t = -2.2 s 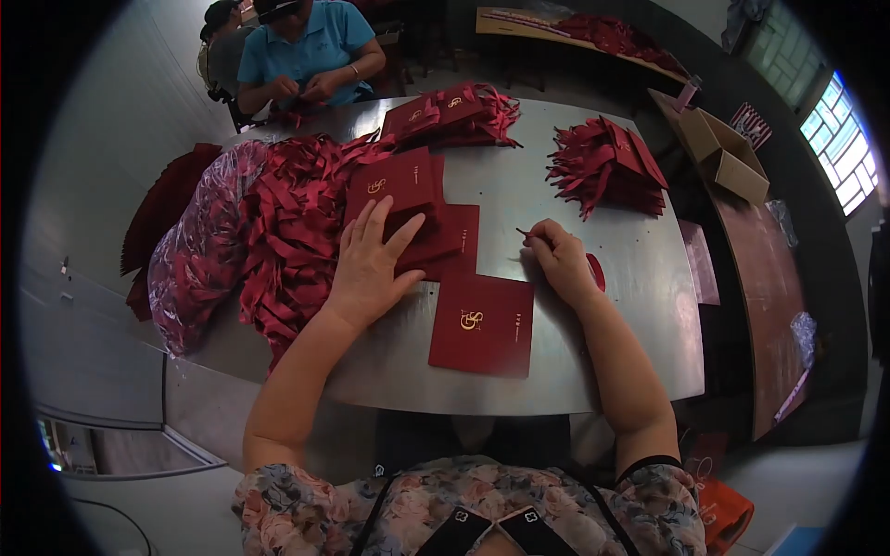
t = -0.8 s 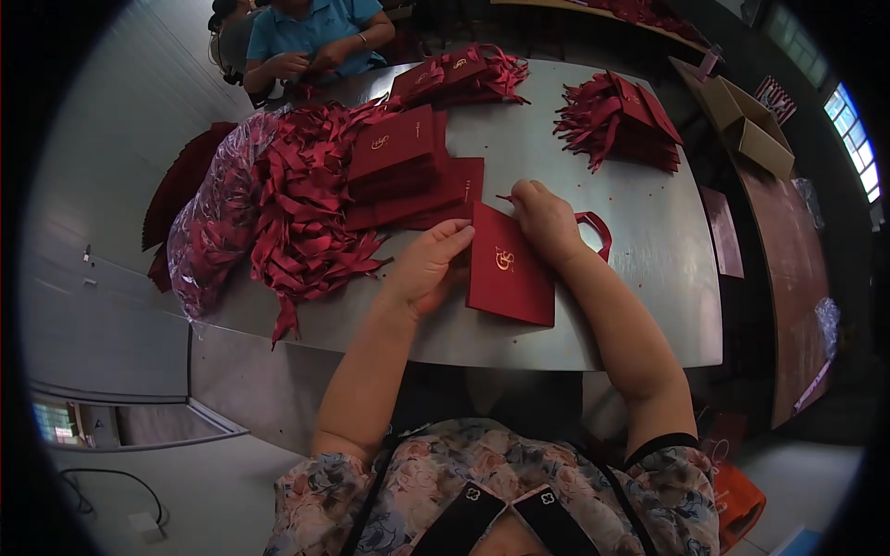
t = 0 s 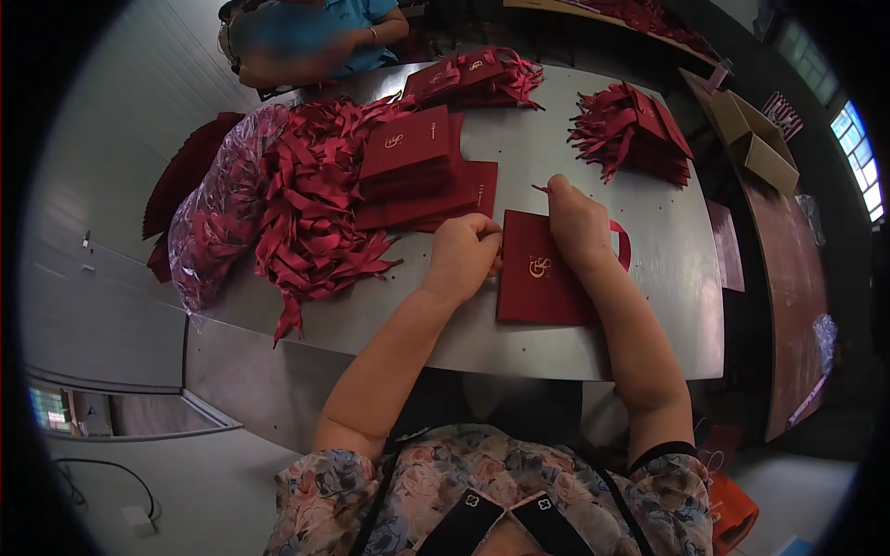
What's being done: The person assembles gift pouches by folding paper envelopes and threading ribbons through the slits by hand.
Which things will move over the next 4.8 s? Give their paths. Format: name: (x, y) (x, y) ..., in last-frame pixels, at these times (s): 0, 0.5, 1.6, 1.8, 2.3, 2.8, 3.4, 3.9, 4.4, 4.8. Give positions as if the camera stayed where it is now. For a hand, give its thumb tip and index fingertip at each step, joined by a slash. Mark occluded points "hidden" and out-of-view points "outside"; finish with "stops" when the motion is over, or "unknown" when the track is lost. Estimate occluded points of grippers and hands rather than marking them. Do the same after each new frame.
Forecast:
red paper pouch with gold logo: (545, 272) (544, 265) (559, 254) (561, 253) (558, 256) (570, 252) (571, 248) (571, 247) (571, 245) (559, 238)
red satin ribbon: (622, 239) (625, 237) (629, 238) (629, 238) (626, 239) (630, 237) (634, 238) (634, 241) (633, 242) (615, 285)
left hand: (501, 236)/(501, 232) (509, 234)/(508, 225) (529, 213)/(535, 205) (536, 211)/(543, 208) (527, 209)/(535, 218) (529, 214)/(536, 218) (544, 240)/(546, 224) (539, 237)/(539, 216) (537, 231)/(538, 211) (526, 218)/(527, 205)
right hand: (554, 194)/(557, 192) (569, 195)/(565, 187) (576, 183)/(578, 184) (575, 186)/(576, 185) (574, 193)/(572, 189) (577, 181)/(581, 181) (584, 179)/(587, 179) (585, 180)/(588, 181) (585, 181)/(586, 182) (586, 192)/(586, 189)

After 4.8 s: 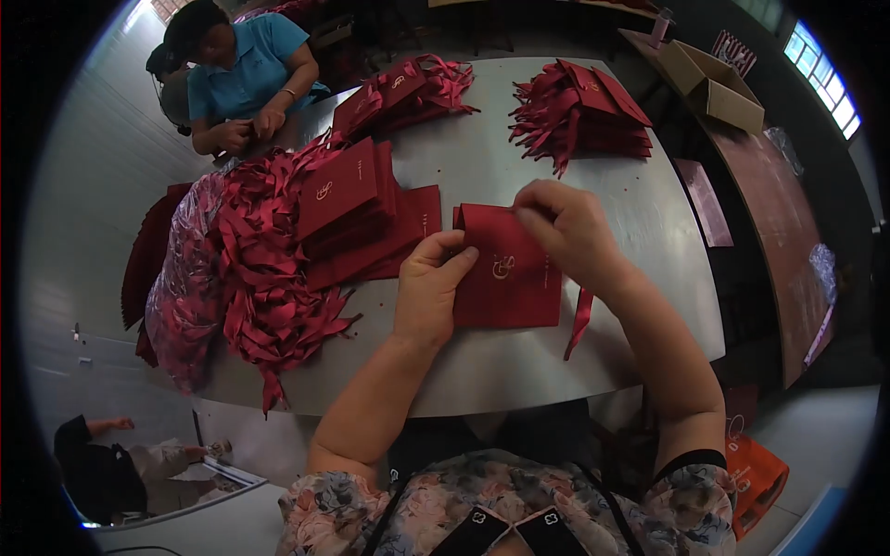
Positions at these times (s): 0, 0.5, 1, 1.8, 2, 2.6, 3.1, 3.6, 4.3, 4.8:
red paper pouch with gold logo: (508, 270) (485, 264) (482, 261) (481, 256) (487, 262) (502, 277) (517, 281) (513, 289) (522, 300) (522, 332)
red satin ribbon: (584, 303) (566, 325) (562, 336) (564, 346) (569, 341) (573, 343) (578, 346) (586, 345) (592, 340) (584, 330)
left hand: (471, 249)/(469, 234) (462, 243)/(460, 228) (458, 238)/(457, 226) (461, 242)/(460, 228) (464, 245)/(463, 226) (472, 253)/(470, 235) (478, 252)/(483, 240) (483, 257)/(488, 249) (480, 274)/(488, 264) (452, 319)/(448, 323)
right hand: (531, 204)/(531, 201) (491, 238)/(483, 231) (474, 242)/(477, 233) (482, 237)/(486, 234) (485, 236)/(491, 235) (491, 242)/(496, 243) (492, 240)/(503, 246) (494, 247)/(498, 254) (506, 276)/(511, 270) (504, 315)/(506, 301)

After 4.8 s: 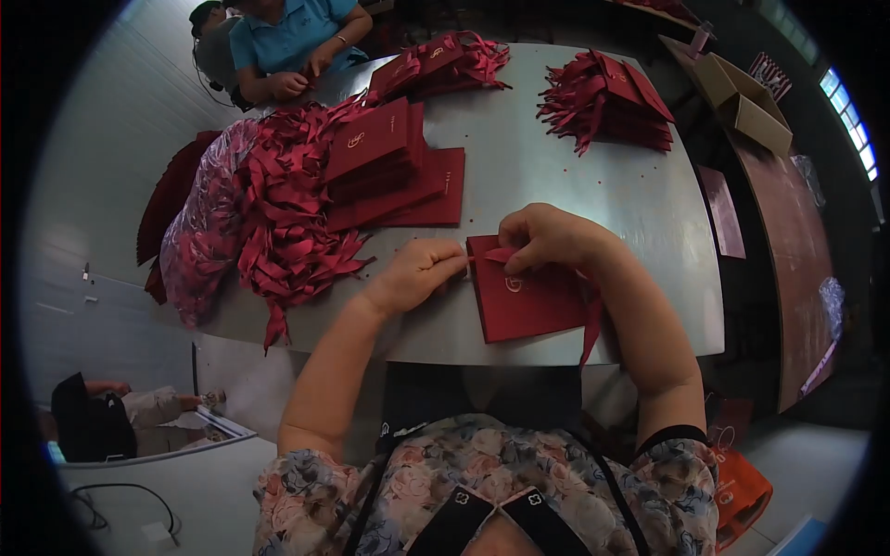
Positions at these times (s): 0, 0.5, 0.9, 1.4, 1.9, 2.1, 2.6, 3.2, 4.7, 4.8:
red paper pouch with gold logo: (527, 288) (499, 291) (499, 291) (475, 276) (486, 262) (491, 267) (487, 270) (472, 280) stops
red satin ribbon: (587, 295) (521, 263) (531, 249) (473, 220) (475, 207) (471, 221) (489, 215) (472, 213) (466, 220) (467, 220)
left hand: (461, 267)/(457, 271) (420, 271)/(418, 267) (418, 266)/(417, 265) (410, 260)/(408, 261) (436, 286)/(428, 284) (440, 286)/(431, 277) (435, 276)/(429, 269) (433, 287)/(431, 274) (441, 301)/(437, 299) (440, 294)/(436, 296)
right hand: (512, 270)/(515, 258) (551, 270)/(542, 254) (644, 244)/(626, 235) (612, 132)/(605, 126) (518, 203)/(513, 200) (481, 255)/(482, 254) (475, 261)/(476, 260) (470, 267)/(470, 265) (465, 274)/(467, 271) (465, 275)/(465, 272)

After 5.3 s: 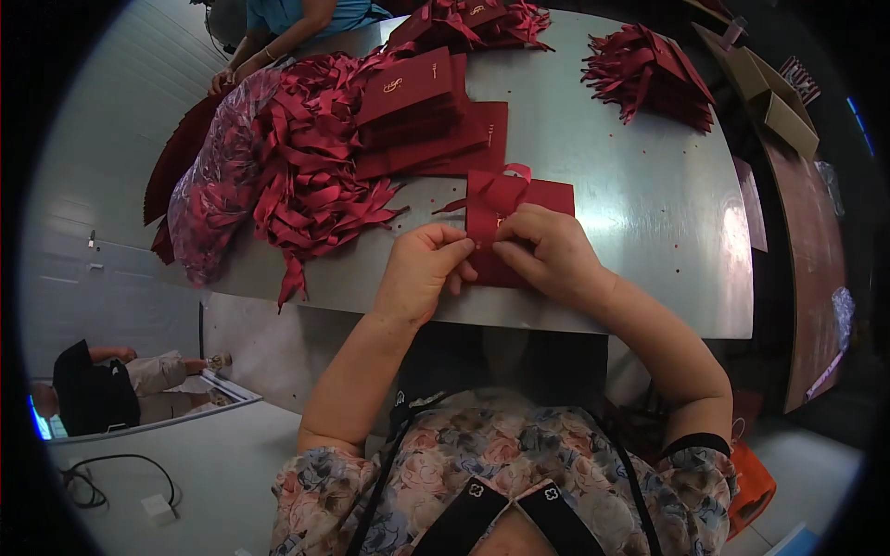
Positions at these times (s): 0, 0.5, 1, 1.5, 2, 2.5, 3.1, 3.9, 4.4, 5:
red paper pouch with gold logo: (517, 231) (517, 230) (518, 225) (523, 239) (509, 228) (502, 229) stops
red satin ribbon: (515, 170) (515, 172) (518, 170) (521, 189) (498, 172) (512, 201) (497, 191) (496, 200) (453, 226) (448, 229)
left hand: (469, 240)/(472, 241) (473, 244)/(472, 245) (465, 245)/(473, 237) (470, 265)/(479, 253) (461, 262)/(466, 252) (449, 262)/(446, 253) (423, 219)/(419, 201) (426, 249)/(425, 238) (394, 232)/(389, 228) (401, 246)/(405, 193)
right hand: (506, 246)/(507, 238) (496, 250)/(506, 245) (495, 247)/(496, 244) (495, 256)/(492, 250) (520, 198)/(522, 189) (513, 186)/(513, 186) (501, 202)/(500, 174) (503, 190)/(501, 180) (525, 165)/(505, 184) (490, 208)/(490, 201)

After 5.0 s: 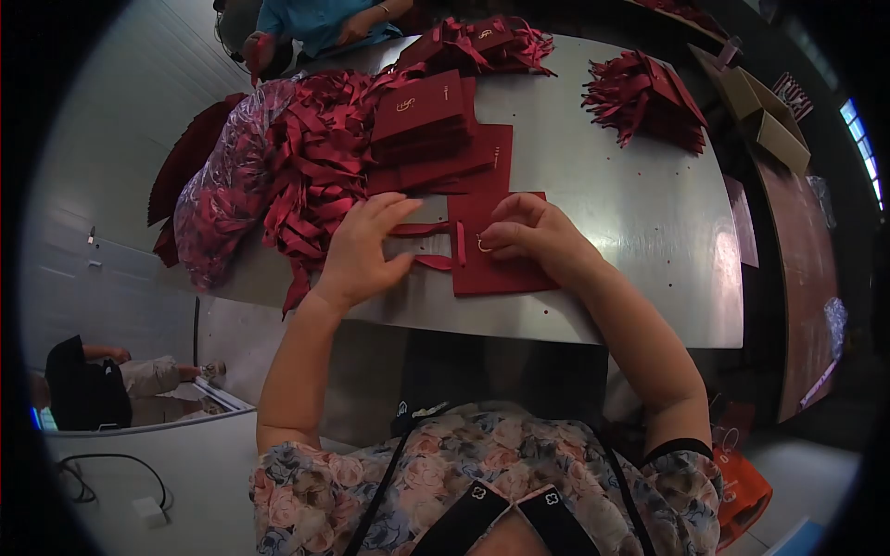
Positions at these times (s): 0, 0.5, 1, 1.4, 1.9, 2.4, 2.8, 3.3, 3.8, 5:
red paper pouch with gold logo: (503, 245) (501, 231) (541, 250) (541, 255) (527, 272) (538, 248) (538, 249) (542, 250) (539, 252) (538, 255)
red satin ribbon: (458, 243) (430, 233) (485, 232) (419, 292) (435, 269) (443, 251) (470, 273) (476, 277) (476, 271) (458, 205)
red satin ribbon: hidden hidden hidden hidden (342, 194) (338, 154) (574, 161) (604, 177) (629, 200) (616, 202)
left hand: (412, 258)/(419, 208) (458, 274)/(471, 239) (496, 242)/(495, 241) (498, 237)/(488, 236) (510, 218)/(497, 197) (506, 230)/(505, 224) (503, 233)/(503, 227) (498, 231)/(501, 226) (499, 223)/(507, 214) (501, 214)/(505, 208)
right hand: (498, 225)/(497, 218) (518, 278)/(508, 252) (543, 196)/(541, 182) (537, 211)/(539, 198) (365, 196)/(360, 187) (379, 136)/(381, 135) (630, 185)/(633, 190) (510, 167)/(507, 156) (544, 212)/(539, 200) (531, 225)/(535, 220)

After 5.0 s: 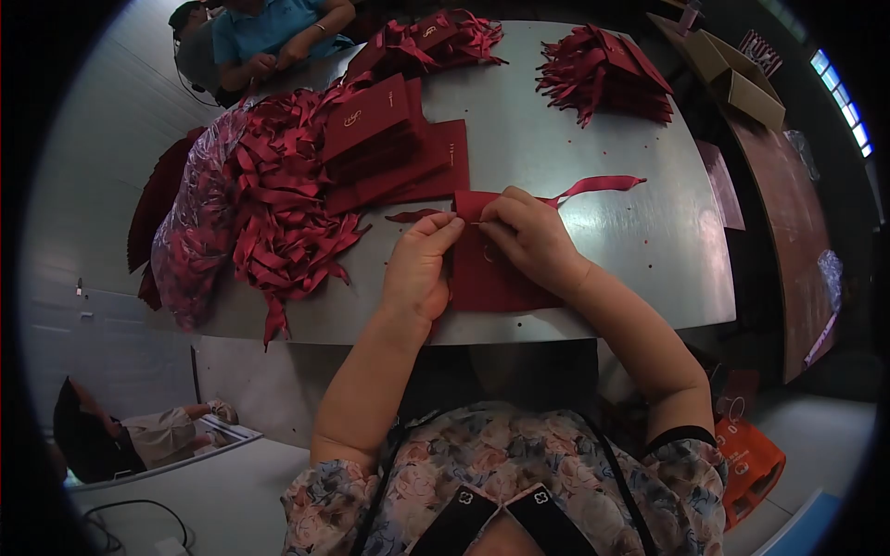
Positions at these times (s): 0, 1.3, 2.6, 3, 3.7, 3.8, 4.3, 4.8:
red paper pouch with gold logo: (501, 256) (494, 260) (480, 253) (486, 246) stops
red satin ribbon: (410, 217) (430, 315) (399, 224) (396, 213) stops
red satin ribbon: (577, 189) (561, 219) (479, 231) (474, 223) (495, 217) stops
left hand: (457, 219)/(460, 212) (428, 244)/(428, 239) (428, 280)/(433, 285) (441, 277)/(440, 276) (443, 264)/(441, 264) stops
right hand: (489, 226)/(492, 221) (490, 251)/(485, 225) (516, 208)/(504, 200) (481, 255)/(478, 247) (471, 261)/(474, 255) (470, 263)/(473, 257) (476, 260)/(480, 255) (470, 265)/(476, 259)

